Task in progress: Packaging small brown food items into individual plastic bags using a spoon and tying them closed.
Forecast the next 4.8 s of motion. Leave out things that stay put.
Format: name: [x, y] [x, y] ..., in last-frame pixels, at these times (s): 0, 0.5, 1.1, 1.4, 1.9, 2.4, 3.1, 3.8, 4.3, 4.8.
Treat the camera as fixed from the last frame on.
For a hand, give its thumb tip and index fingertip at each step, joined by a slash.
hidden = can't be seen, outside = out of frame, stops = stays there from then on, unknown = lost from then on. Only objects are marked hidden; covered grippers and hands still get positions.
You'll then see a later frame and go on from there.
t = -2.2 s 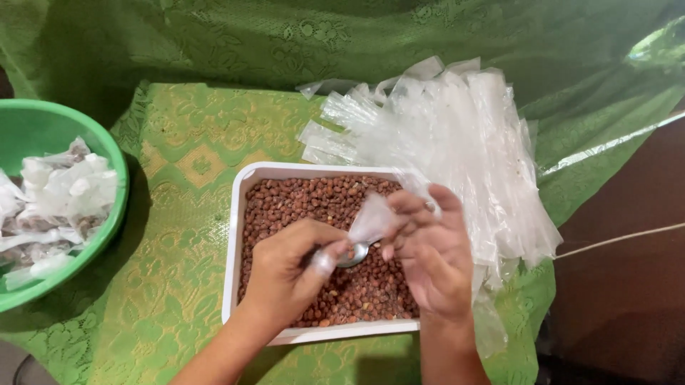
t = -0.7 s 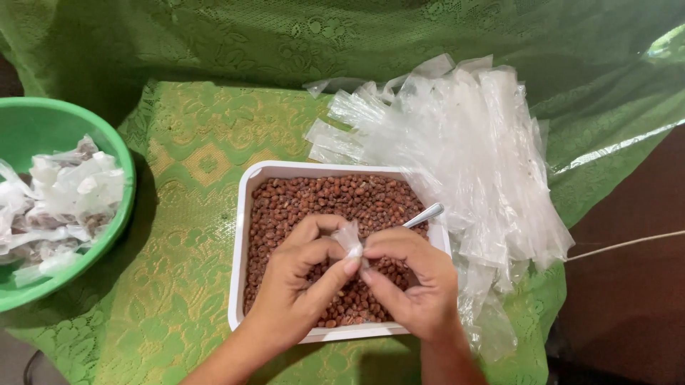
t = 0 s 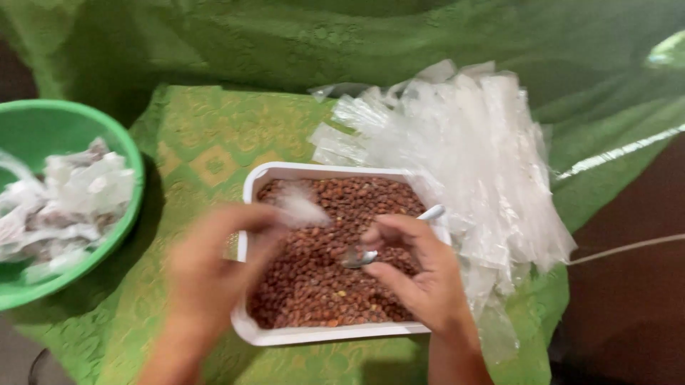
metal spoon: [385, 247] [385, 247] [385, 247] [385, 247] [385, 247] [404, 244] [451, 246] [471, 254] [477, 239] [465, 240]
small clear plastic bag: hidden hidden [536, 188] [525, 171] [346, 282] [321, 278] [322, 288] [326, 292] stops
left hand: [270, 233]/[265, 217] [121, 260]/[96, 229] [160, 285]/[164, 282] [227, 308]/[235, 301] [388, 327]/[406, 309] [319, 276]/[332, 269] [333, 283]/[329, 294] stops
right hand: [371, 267]/[378, 225] [521, 230]/[528, 206] [543, 205]/[545, 202] [522, 200]/[515, 196] [360, 286]/[347, 277] [432, 238]/[431, 241] [499, 249]/[487, 247] [539, 228]/[529, 229] [571, 201]/[558, 201] [543, 200]/[531, 200]

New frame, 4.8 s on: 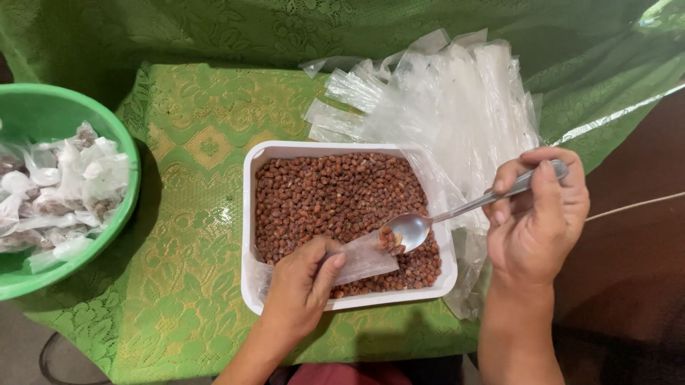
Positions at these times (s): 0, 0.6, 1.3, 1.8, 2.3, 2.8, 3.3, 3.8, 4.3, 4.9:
metal spoon: [466, 207] [487, 227] [463, 216] [452, 248] [417, 229] [483, 214] [411, 221] [398, 231] stops
small clear plastic bag: [334, 266] [322, 267] [323, 264] [325, 265] [326, 260] [325, 257] [330, 253] [387, 208] [378, 188] [427, 182]
left hand: [341, 257]/[340, 266] [334, 269]/[341, 264] [337, 267]/[352, 260] [342, 262]/[359, 248] [337, 261]/[347, 244] [335, 258]/[347, 237] [346, 256]/[358, 240] [341, 235]/[363, 224] [348, 253]/[326, 201] [381, 238]/[383, 249]
right hand: [543, 164]/[531, 165] [554, 218]/[552, 217] [551, 196]/[544, 195] [593, 274]/[577, 249] [459, 203]/[447, 201] [607, 204]/[597, 199] [471, 210]/[493, 177] [461, 164]/[462, 164] [431, 145]/[443, 148] [364, 212]/[353, 211]

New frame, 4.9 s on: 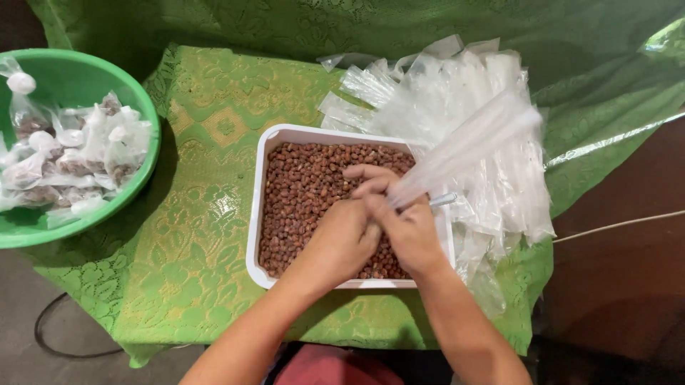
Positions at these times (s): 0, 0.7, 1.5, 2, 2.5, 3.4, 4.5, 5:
small clear plastic bag: [433, 168] [367, 239] [343, 202] [362, 209] [364, 228] hidden hidden hidden
left hand: [385, 220]/[386, 232] [394, 199]/[382, 198] [355, 198]/[358, 192] [365, 216]/[368, 214] [366, 236]/[368, 221] [324, 253]/[322, 248] [322, 254]/[330, 244] [315, 257]/[324, 239]
right hand: [373, 188]/[362, 189] [373, 291]/[367, 284] [377, 222]/[402, 192] [373, 210]/[378, 205] [372, 222]/[371, 215] [274, 207]/[255, 183] [381, 129]/[382, 109] [395, 103]/[392, 105]

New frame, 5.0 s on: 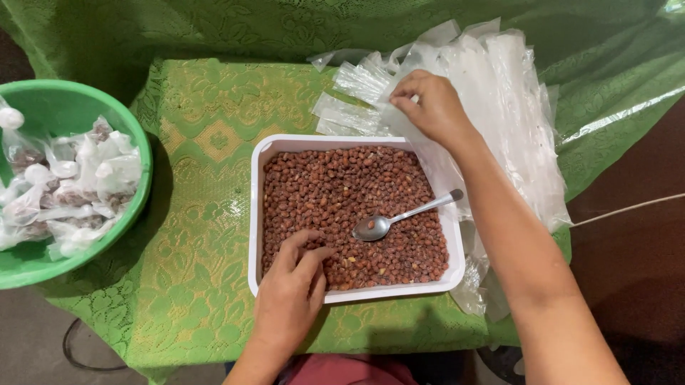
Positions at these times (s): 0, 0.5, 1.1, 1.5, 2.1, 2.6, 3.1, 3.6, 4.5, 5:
metal spoon: [407, 214] [407, 214] [405, 214] [427, 216] [446, 217] [450, 211] [412, 222] [412, 222] [411, 223] [450, 203]
small clear plastic bag: [430, 155] [402, 164] [320, 248] [275, 266] [327, 257] [330, 242] [348, 255] [349, 268] [337, 268] [336, 261]
left hand: [319, 269]/[327, 251] [370, 275]/[339, 218] [314, 258]/[319, 252] [270, 270]/[269, 255] [340, 254]/[343, 248] [340, 254]/[350, 214] [370, 247]/[343, 172] [374, 271]/[334, 185] [353, 257]/[355, 253] [365, 262]/[352, 263]
right hand: [392, 99]/[389, 101] [430, 154]/[412, 160] [422, 215]/[418, 207] [451, 214]/[440, 212] [472, 221]/[462, 210] [482, 216]/[467, 201] [394, 236]/[390, 182] [357, 235]/[365, 232] [438, 225]/[435, 220] [490, 209]/[468, 193]

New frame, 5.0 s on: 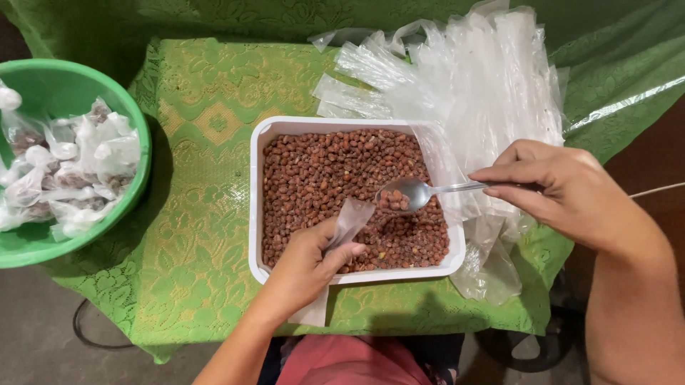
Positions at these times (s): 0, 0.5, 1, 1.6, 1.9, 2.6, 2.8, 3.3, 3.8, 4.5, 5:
metal spoon: [449, 188] [442, 196] [462, 182] [400, 196] [446, 186] [464, 203] [427, 193] [418, 197] [408, 201] stops
small clear plastic bag: [334, 245] [339, 255] [320, 246] [320, 247] [325, 251] [336, 260] [340, 258] [353, 234] [540, 106] [431, 168] [379, 190]
left hand: [362, 247]/[350, 247] [371, 268]/[364, 264] [355, 253]/[360, 224] [347, 253]/[349, 226] [358, 263]/[361, 245] [373, 272]/[379, 241] [360, 251]/[370, 230] [364, 246]/[358, 215] [339, 240]/[331, 216] stops
right hand: [490, 194]/[468, 177] [488, 195]/[461, 182] [499, 176]/[488, 175] [424, 191]/[414, 185] [494, 187]/[471, 169] [513, 207]/[506, 186] [457, 201]/[454, 188] [403, 211]/[396, 208] [626, 88]/[585, 107] [495, 147]/[495, 148] [441, 180]/[433, 178]

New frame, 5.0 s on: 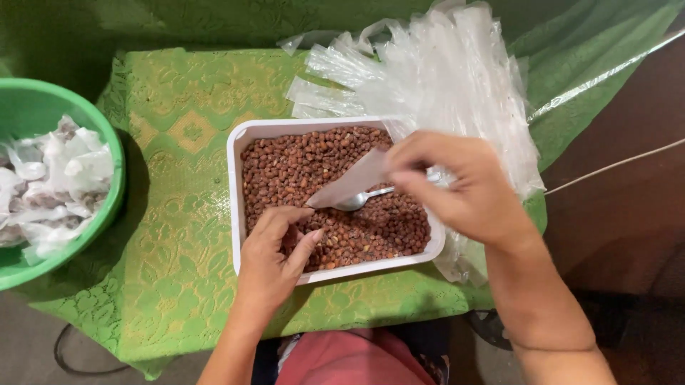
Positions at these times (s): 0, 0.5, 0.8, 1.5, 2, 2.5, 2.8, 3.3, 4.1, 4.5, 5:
small clear plastic bag: [353, 180] [364, 194] [396, 198] [390, 212] [389, 261] [364, 291] [332, 245] [359, 237] [344, 214] [343, 215] [335, 223]
left hand: [318, 234]/[311, 217] [375, 228]/[360, 166] [365, 231]/[370, 234] [362, 200]/[346, 202] [414, 274]/[409, 266] [368, 275]/[369, 279] [336, 230]/[333, 233] [365, 234]/[361, 227] [348, 220]/[348, 221] [349, 227]/[352, 228] [319, 233]/[322, 229]
right hand: [410, 165]/[402, 164] [400, 176]/[396, 173] [382, 235]/[374, 161] [437, 202]/[407, 208] [380, 217]/[379, 219] [412, 294]/[390, 286] [433, 347]/[416, 349] [393, 212]/[395, 223] [357, 220]/[369, 206] [348, 230]/[348, 229] [377, 236]/[373, 231]

